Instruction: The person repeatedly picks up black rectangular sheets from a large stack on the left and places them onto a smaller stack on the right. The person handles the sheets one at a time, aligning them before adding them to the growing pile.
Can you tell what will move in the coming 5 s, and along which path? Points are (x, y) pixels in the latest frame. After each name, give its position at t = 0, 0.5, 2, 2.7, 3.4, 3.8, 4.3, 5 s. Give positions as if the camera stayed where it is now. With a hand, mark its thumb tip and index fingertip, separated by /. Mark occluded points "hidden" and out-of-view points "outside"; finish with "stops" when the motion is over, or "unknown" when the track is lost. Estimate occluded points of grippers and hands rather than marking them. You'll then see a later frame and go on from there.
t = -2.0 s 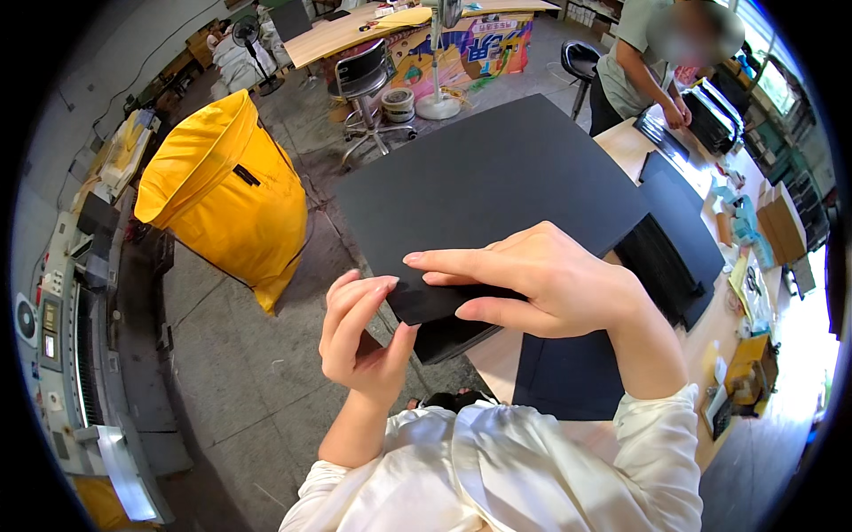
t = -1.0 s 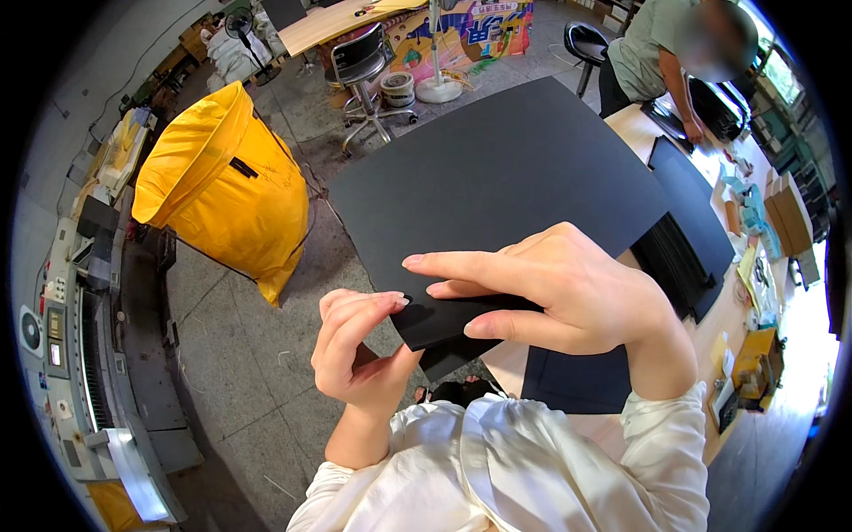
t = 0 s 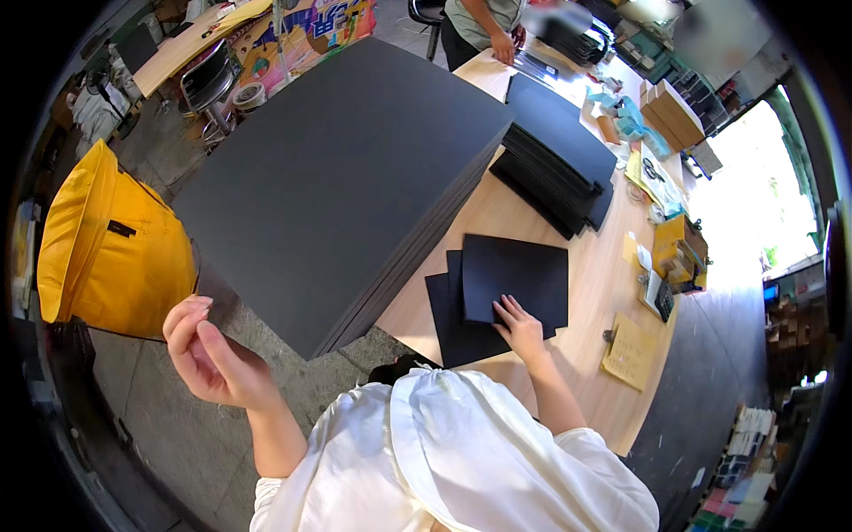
black sheet bundle: (515, 281) (485, 314) (485, 314) (485, 314) (485, 314) (485, 314) hidden hidden
black sheet bundle: (339, 186) (339, 186) (324, 174) (319, 173) (324, 166) (579, 230) (511, 299) (500, 302)
loose pile of black sheets: (455, 332) (455, 332) (455, 332) (455, 332) (455, 332) (455, 332) (460, 344) (473, 351)
left hand: (201, 329)/(202, 316) (239, 380)/(242, 342) (294, 385)/(249, 316) unknown
right hand: (497, 323)/(499, 307) (378, 325)/(327, 294) (315, 303)/(287, 263) (317, 300)/(290, 261) (348, 243)/(300, 214) (570, 287)/(559, 264) (566, 295)/(586, 292) (546, 299)/(545, 297)

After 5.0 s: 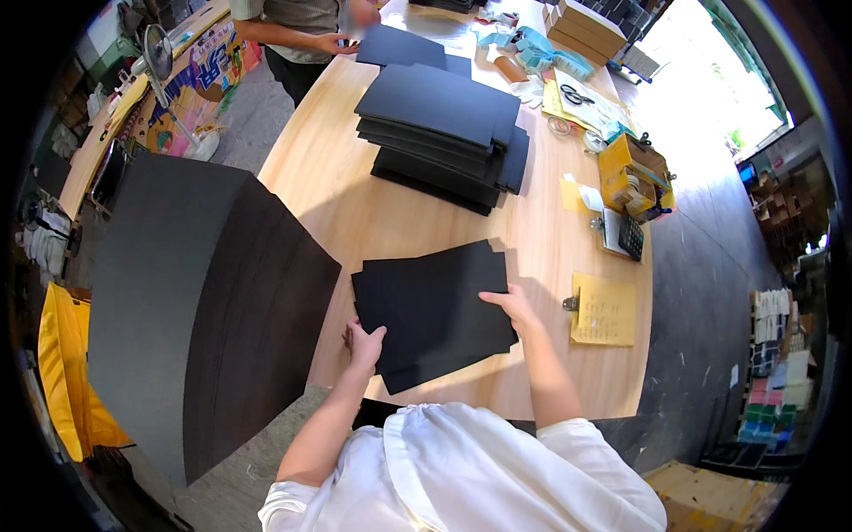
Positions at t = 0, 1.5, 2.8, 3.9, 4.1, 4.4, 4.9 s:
black sheet bundle: (434, 310) (451, 261) (290, 431) stops
black sheet bundle: (153, 299) (153, 299) (152, 322) stops
left hand: (383, 329)/(357, 318) (351, 404)/(349, 392) (201, 495)/(153, 454) (221, 503)/(155, 469) (225, 501)/(157, 475) (229, 499)/(157, 470) (234, 498)/(160, 475)
right hand: (480, 294)/(483, 288) (491, 280)/(505, 275) (169, 462)/(158, 443) stops

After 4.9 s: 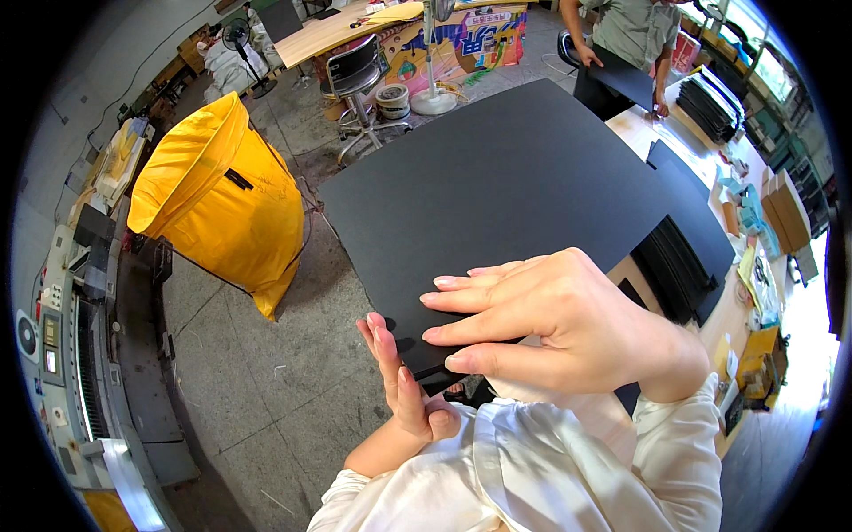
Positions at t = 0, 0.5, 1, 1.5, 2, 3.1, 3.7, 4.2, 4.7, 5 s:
black sheet bundle: (489, 211) (488, 210) (490, 210) (490, 208) (488, 207) (490, 208) (491, 206) (493, 207) (522, 224) (619, 309)
left hand: (452, 431)/(385, 357) (443, 429)/(381, 356) (430, 422)/(393, 358) (433, 421)/(391, 361) (437, 420)/(393, 363) (425, 428)/(391, 358) unknown

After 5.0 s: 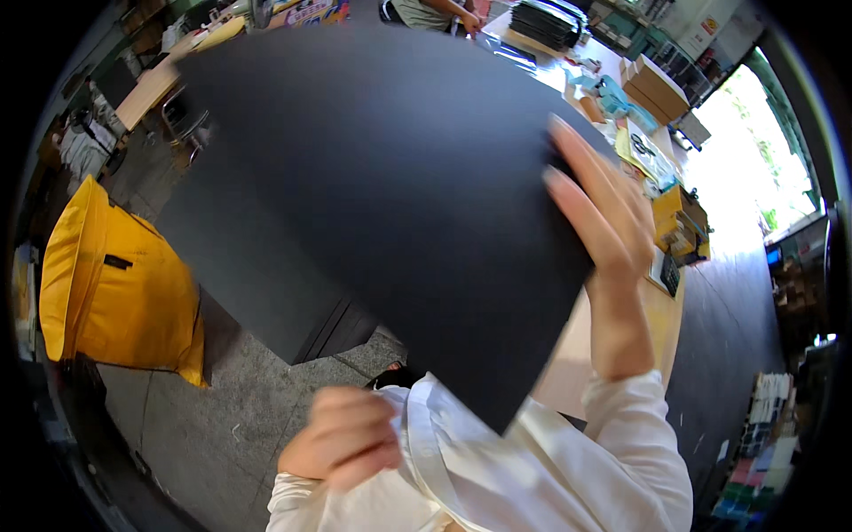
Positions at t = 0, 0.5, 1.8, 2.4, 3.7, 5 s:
black sheet bundle: (424, 171) (424, 171) (601, 222) (601, 220) (554, 232) (533, 263)
black sheet bundle: (426, 199) (479, 347) (484, 330) (484, 330) (493, 327) (481, 340)
left hand: (401, 446)/(391, 418) (432, 338)/(426, 320) (493, 260)/(492, 220) (499, 249)/(494, 222) (457, 285)/(449, 270) (412, 357)/(416, 354)
right hand: (542, 213)/(525, 182) (469, 393)/(466, 376) (572, 272)/(574, 267) (567, 304)/(571, 296) (564, 269)/(566, 267) (535, 358)/(545, 353)

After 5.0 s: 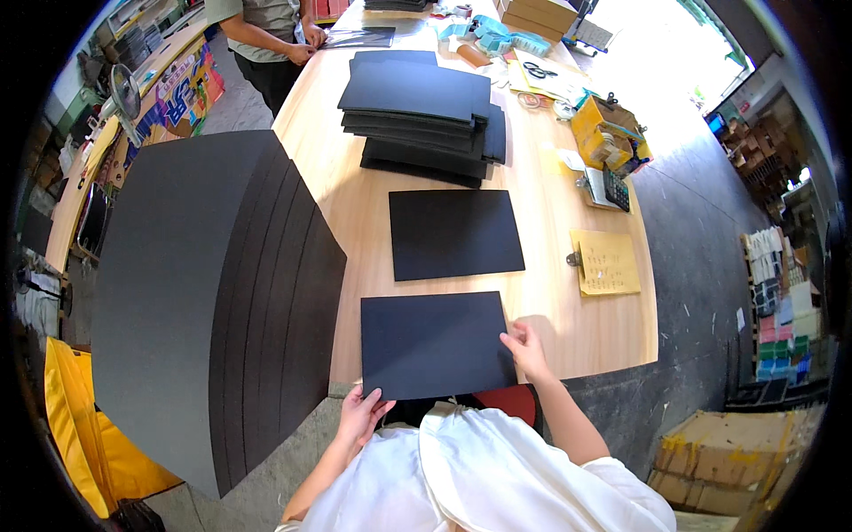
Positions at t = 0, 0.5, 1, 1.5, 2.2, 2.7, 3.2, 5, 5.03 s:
black sheet bundle: (437, 344) (472, 335) (440, 377) (440, 377) (440, 377) (440, 377) (440, 377) hidden hidden
black sheet bundle: (166, 286) (166, 286) (166, 286) (166, 286) (157, 320) (155, 322) (155, 319) (449, 367) (449, 367)
left hand: (377, 389)/(380, 384) (412, 389)/(417, 390) (276, 434)/(272, 432) (211, 522)/(185, 483) (259, 502)/(183, 470) (264, 501)/(188, 478) (281, 486)/(198, 476) (213, 490)/(197, 485) (214, 490)/(197, 482)
right hand: (502, 337)/(512, 325) (522, 339)/(525, 326) (493, 312)/(502, 290) (234, 462)/(195, 451) (204, 465)/(188, 449) (197, 466)/(193, 449) (190, 464)/(194, 451) (429, 382)/(417, 362) (414, 377)/(399, 359)

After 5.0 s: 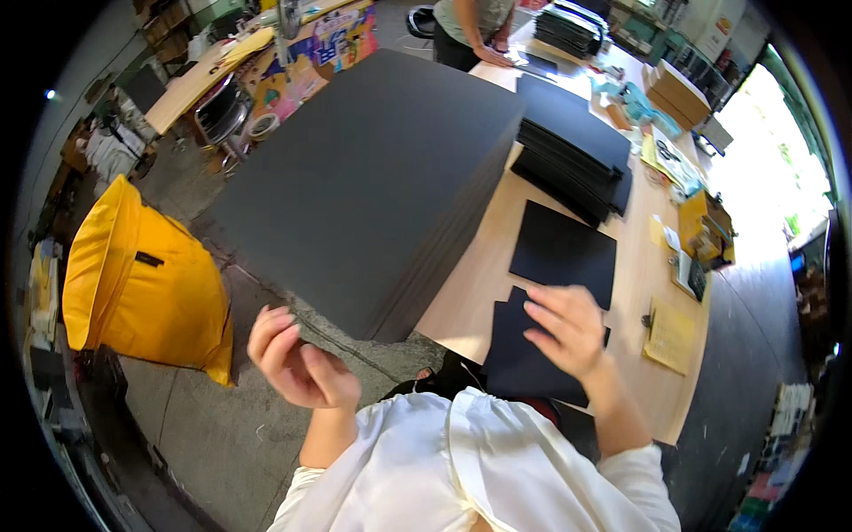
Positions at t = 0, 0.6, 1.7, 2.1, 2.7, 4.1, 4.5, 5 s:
black sheet bundle: (362, 184) (362, 184) (353, 174) (353, 174) (386, 160) (533, 345) stops
left hand: (304, 348)/(293, 330) (302, 369)/(289, 350) (365, 361)/(305, 315) (368, 364)/(304, 314) (334, 315)/(312, 305) (306, 387)/(297, 357) (338, 373)/(296, 311) (357, 382)/(300, 311)
right hand: (527, 334)/(531, 309) (383, 307)/(358, 285) (376, 300)/(350, 279) unknown

